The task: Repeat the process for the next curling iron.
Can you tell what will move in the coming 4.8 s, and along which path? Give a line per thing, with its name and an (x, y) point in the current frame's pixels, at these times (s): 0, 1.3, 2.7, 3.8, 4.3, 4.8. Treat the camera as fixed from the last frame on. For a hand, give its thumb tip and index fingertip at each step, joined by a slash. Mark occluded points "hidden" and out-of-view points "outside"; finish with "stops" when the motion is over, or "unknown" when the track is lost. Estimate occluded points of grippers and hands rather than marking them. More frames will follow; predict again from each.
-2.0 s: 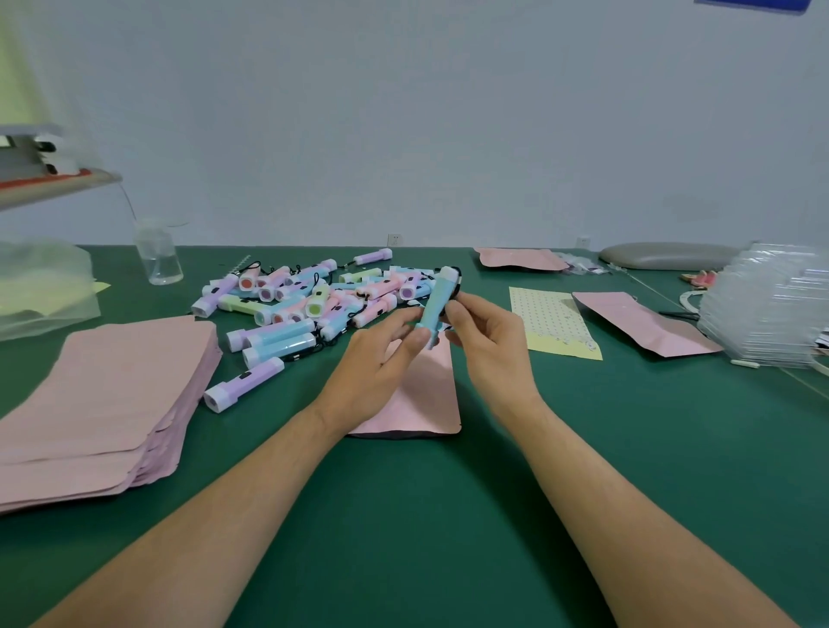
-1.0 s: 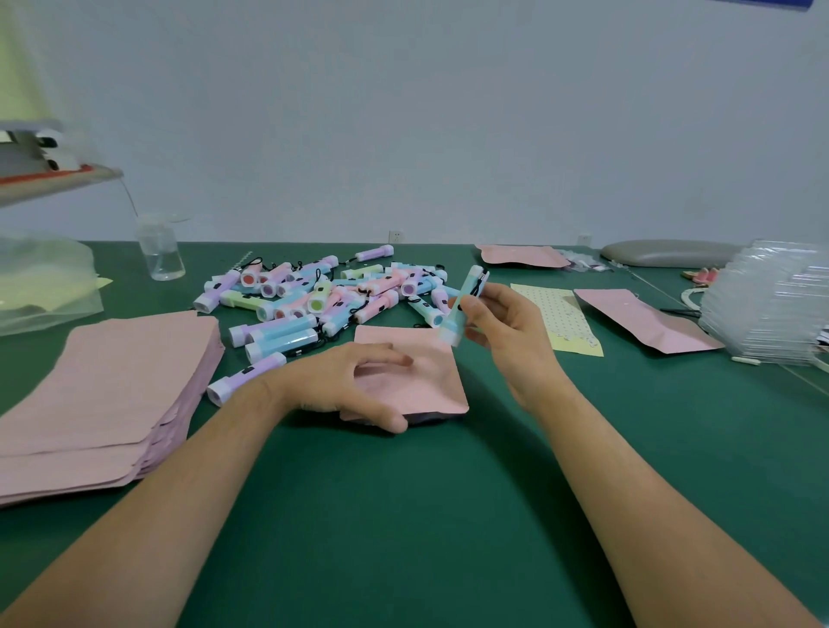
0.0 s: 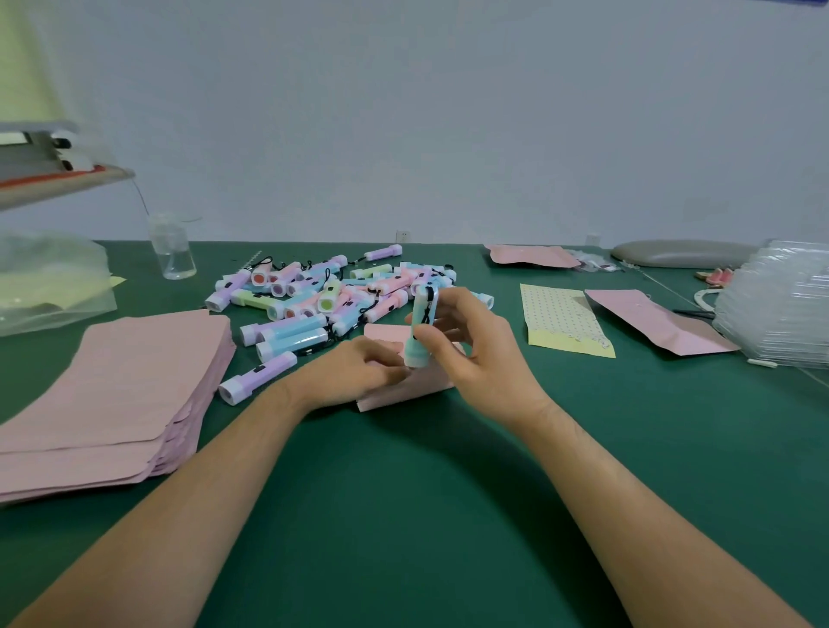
light blue mini flashlight-shaped device: (422, 324) (450, 295) (445, 354) hidden hidden hidden
pink pouch: (407, 372) (414, 304) (439, 343) (448, 339) (467, 319) (468, 298)
left hand: (407, 368)/(416, 382) (402, 320)/(412, 301) (458, 379)/(466, 319) (454, 377)/(470, 322) (442, 369)/(458, 308) (452, 319)/(450, 233)
right hand: (421, 327)/(421, 308) (450, 298)/(471, 244) (466, 347)/(445, 333) (460, 359)/(442, 364) (453, 384)/(434, 351) (536, 247)/(530, 219)

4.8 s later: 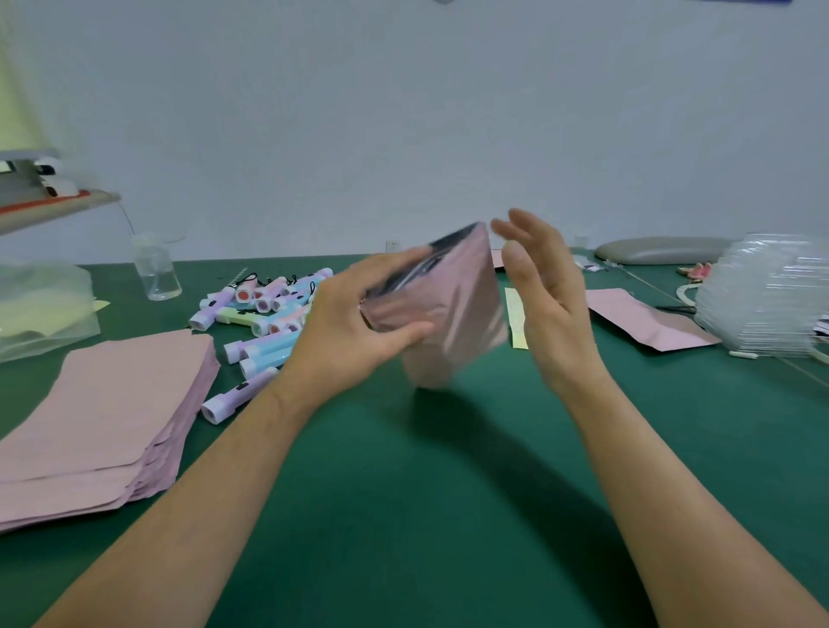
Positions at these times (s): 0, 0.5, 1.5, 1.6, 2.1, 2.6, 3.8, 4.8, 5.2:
pink pouch: (443, 306) (421, 385) (421, 414) (420, 413) (415, 427) (409, 431) (431, 425) (435, 420) (436, 420)
left hand: (430, 327)/(422, 242) (396, 326)/(391, 304) (399, 341)/(387, 324) (394, 341)/(384, 322) (402, 348)/(392, 312) (414, 354)/(392, 304) (407, 347)/(411, 345) (403, 345)/(408, 343) (400, 344)/(407, 342)
right hand: (506, 252)/(501, 225) (456, 309)/(445, 330) (446, 343)/(447, 356) (448, 342)/(450, 357) (435, 350)/(449, 344) (422, 357)/(442, 328) (460, 360)/(464, 359) (569, 340)/(565, 345) (577, 333)/(582, 342)

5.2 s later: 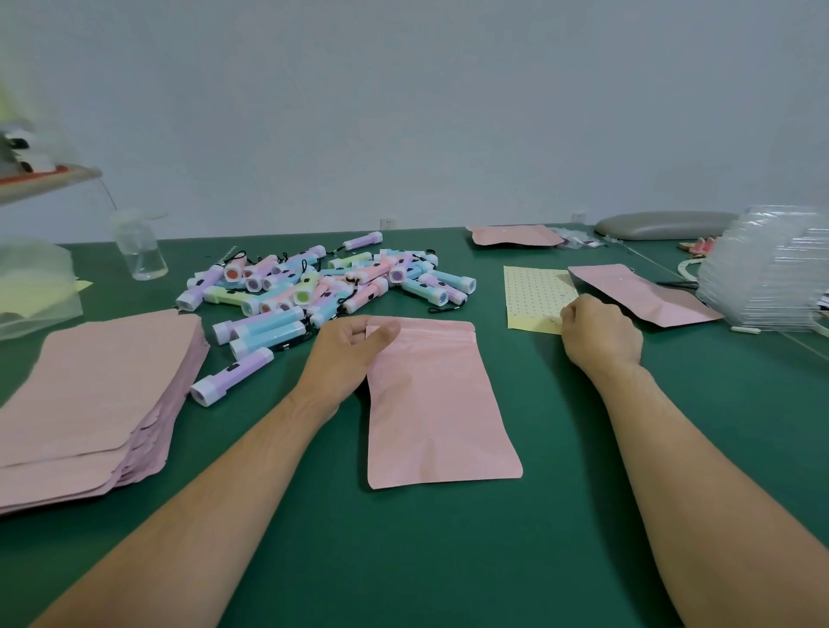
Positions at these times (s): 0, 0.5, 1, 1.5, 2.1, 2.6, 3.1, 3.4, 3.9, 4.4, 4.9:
small round white sticker: hidden (489, 306) (418, 325) (413, 333) hidden hidden hidden hidden (422, 378) (413, 376) hidden
left hand: (396, 322)/(403, 320) (402, 339)/(387, 306) (418, 326)/(423, 324) (413, 334)/(417, 337) (397, 325)/(407, 324) (405, 347)/(407, 339) stops
right hand: (577, 309)/(581, 318) (493, 301)/(491, 317) (420, 324)/(416, 344) (419, 327)/(417, 346) (429, 348)/(431, 363) (419, 373)/(423, 386) (415, 381)/(426, 387) (415, 385)/(439, 394) (425, 373)/(423, 384) (414, 359)/(405, 370) (415, 369)/(405, 372)

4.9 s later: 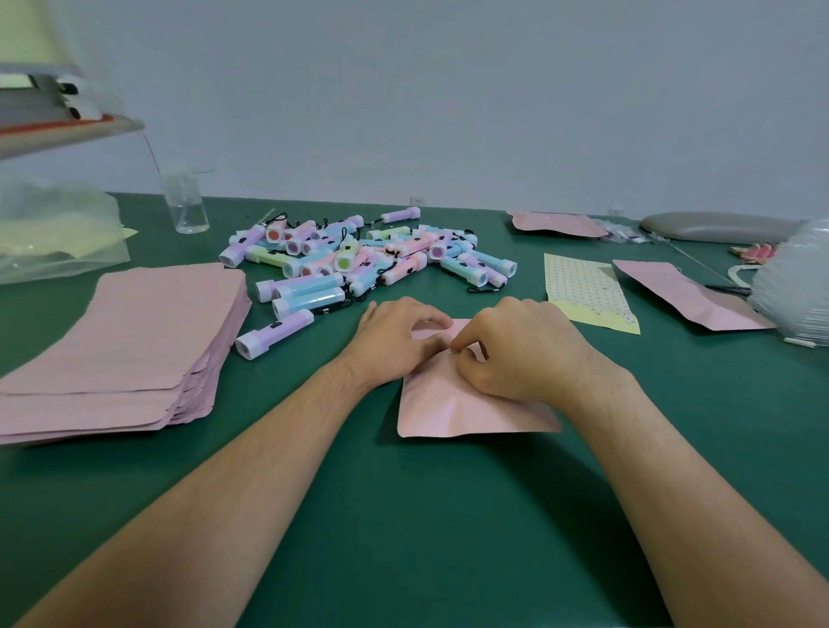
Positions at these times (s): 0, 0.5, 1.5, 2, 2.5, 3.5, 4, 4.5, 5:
pink pouch: (466, 383) (467, 386) (458, 393) (690, 240) (696, 287) (714, 295) stops
pink pouch: (143, 326) (143, 326) (143, 326) (143, 326) (143, 326) (143, 326) (208, 301) (212, 301) (278, 260)
purple mini flashlight-shaped device: (275, 333) (275, 333) (275, 333) (275, 333) (275, 333) (275, 333) (275, 333) (275, 333) (301, 346)
left hand: (448, 328)/(449, 316) (449, 328)/(448, 316) (448, 319)/(442, 285) (387, 267)/(400, 268) (420, 296)/(428, 287) (277, 258)/(218, 239) (287, 276)/(214, 229) (301, 289)/(212, 249) (283, 234)/(233, 259)
right hand: (459, 344)/(445, 347) (475, 350)/(447, 358) (492, 317)/(502, 339) (686, 262)/(686, 274) (723, 279)/(773, 299) (318, 352)/(311, 313) (317, 353)/(303, 311) (318, 352)/(299, 324) (313, 354)/(295, 329)

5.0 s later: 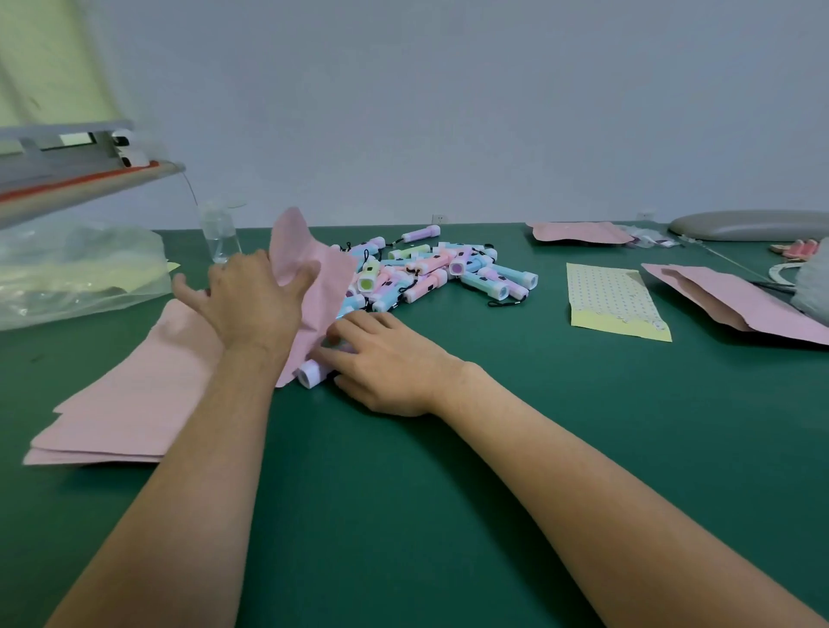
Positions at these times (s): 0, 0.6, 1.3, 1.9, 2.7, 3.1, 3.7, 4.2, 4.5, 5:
pink pouch: (304, 285) (380, 293) (354, 268) (472, 255) (473, 248) (491, 262) (467, 264) (430, 267) (424, 258) (416, 253)
purple mini flashlight-shaped device: (325, 365) (468, 315) (466, 313) (463, 311) hidden hidden hidden hidden hidden hidden
left hand: (308, 260)/(264, 285) (362, 249)/(361, 276) (323, 260)/(332, 278) (417, 268)/(388, 256) (439, 309)/(447, 303) (432, 308)/(446, 270) (444, 320)/(454, 298) (440, 328)/(438, 321) (435, 314)/(433, 336) (444, 318)/(449, 324)
right hand: (339, 373)/(322, 349) (453, 300)/(463, 308) (411, 322)/(414, 330) (455, 269)/(466, 292) (437, 288)/(456, 304) (439, 289)/(443, 304) (448, 300)/(462, 326) (439, 303)/(452, 312) (450, 299)/(459, 309) (454, 297)/(470, 319)

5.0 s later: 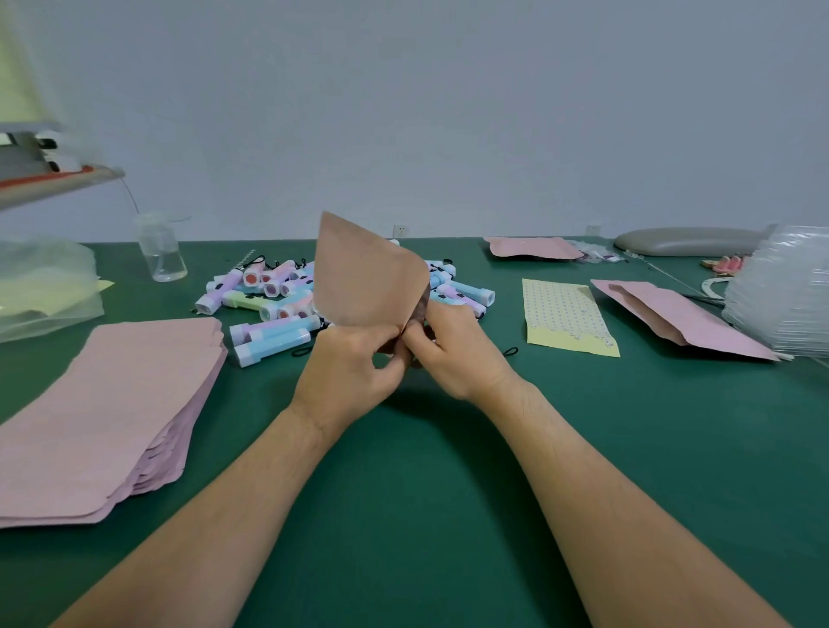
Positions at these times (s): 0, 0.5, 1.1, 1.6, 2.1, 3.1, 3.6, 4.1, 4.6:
pink pouch: (369, 278) (404, 278) (409, 294) (394, 296) (380, 275) (399, 283) (389, 282) (417, 268) (402, 277)
left hand: (401, 342)/(405, 348) (395, 335)/(409, 337) (394, 328)/(397, 315) (374, 336)/(365, 293) (352, 332)/(354, 271) (377, 329)/(358, 287) (370, 321)/(387, 292) (381, 325)/(394, 354) (419, 322)/(449, 322)
right hand: (410, 321)/(427, 343) (399, 321)/(412, 345) (407, 320)/(426, 349) (392, 326)/(419, 356) (387, 318)/(417, 345) (403, 315)/(421, 345) (408, 322)/(420, 338) (424, 329)/(436, 324) (423, 320)/(421, 309)

